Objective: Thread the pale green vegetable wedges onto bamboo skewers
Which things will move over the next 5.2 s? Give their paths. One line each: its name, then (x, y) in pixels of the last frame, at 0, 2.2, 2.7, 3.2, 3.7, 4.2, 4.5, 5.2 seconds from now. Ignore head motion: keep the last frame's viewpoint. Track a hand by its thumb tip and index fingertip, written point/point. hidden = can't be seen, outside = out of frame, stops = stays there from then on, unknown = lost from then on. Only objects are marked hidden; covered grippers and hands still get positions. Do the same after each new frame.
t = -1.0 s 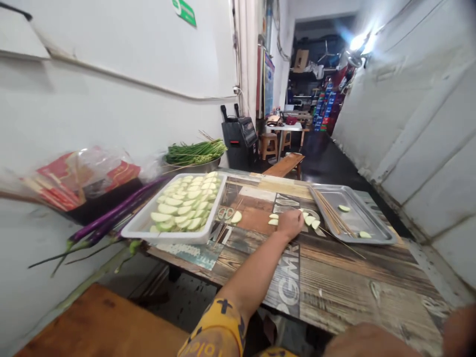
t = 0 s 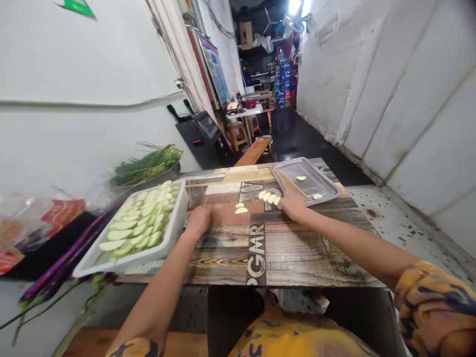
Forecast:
bamboo skewer with pale green wedges: (271, 198) (284, 199) (280, 206) (280, 207) (280, 207) (281, 207) (281, 204) (279, 202)
short pale green vegetable wedge: (318, 196) (267, 193) (266, 195) (266, 194) (266, 194) (269, 195) (268, 190) (268, 190)
right hand: (284, 202)/(284, 204) (303, 214)/(302, 219) (297, 218)/(295, 224) (297, 220)/(294, 224) stops

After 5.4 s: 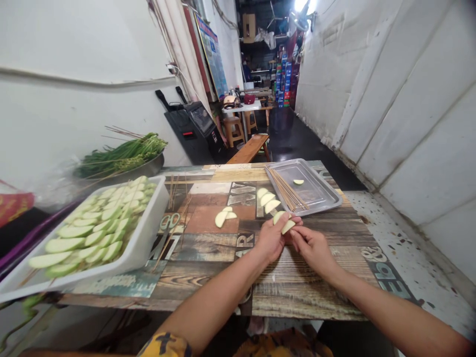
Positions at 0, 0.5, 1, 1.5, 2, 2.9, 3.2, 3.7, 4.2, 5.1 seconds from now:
bamboo skewer with pale green wedges: (274, 210) (274, 213) (273, 215) (271, 216) (272, 215) (274, 210) (281, 207) (143, 205) (106, 216) hidden
large pale green vegetable wedge: (220, 218) (220, 218) (220, 218) (220, 218) (220, 218) (220, 218) (220, 218) (220, 218) (220, 218) (238, 202)
short pale green vegetable wedge: (262, 192) (260, 197) (258, 198) (256, 199) (259, 200) (262, 196) (270, 190) (119, 205) hidden hidden
left hand: (289, 213)/(295, 215) (275, 204)/(279, 204) (263, 198)/(271, 199) (254, 194)/(260, 193) (254, 195)/(264, 193) (253, 195)/(269, 194) (263, 203)/(269, 204) unknown
right hand: (291, 232)/(290, 242) (291, 234)/(287, 241) (289, 235)/(287, 245) (288, 236)/(286, 246) (289, 234)/(286, 243) (290, 230)/(287, 237) (291, 233)/(290, 233) (166, 208)/(178, 214) (130, 194)/(128, 188) (239, 209)/(235, 205)

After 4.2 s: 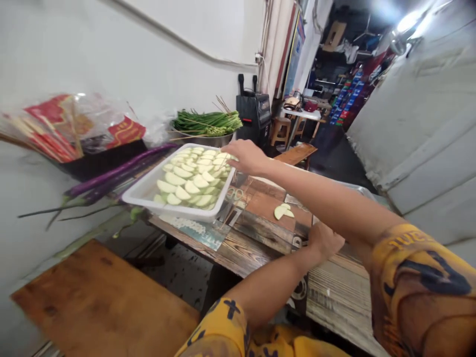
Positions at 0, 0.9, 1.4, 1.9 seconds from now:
large pale green vegetable wedge: (280, 212) (304, 206) (321, 204) (342, 202)
thin pale green vegetable wedge: (289, 213) (289, 213) (272, 221) (328, 215)
left hand: (349, 238)/(354, 241) (362, 273)/(355, 274) unknown
right hand: (231, 161)/(228, 155) (304, 213)/(299, 207) (274, 218)/(274, 217) (339, 217)/(334, 213)

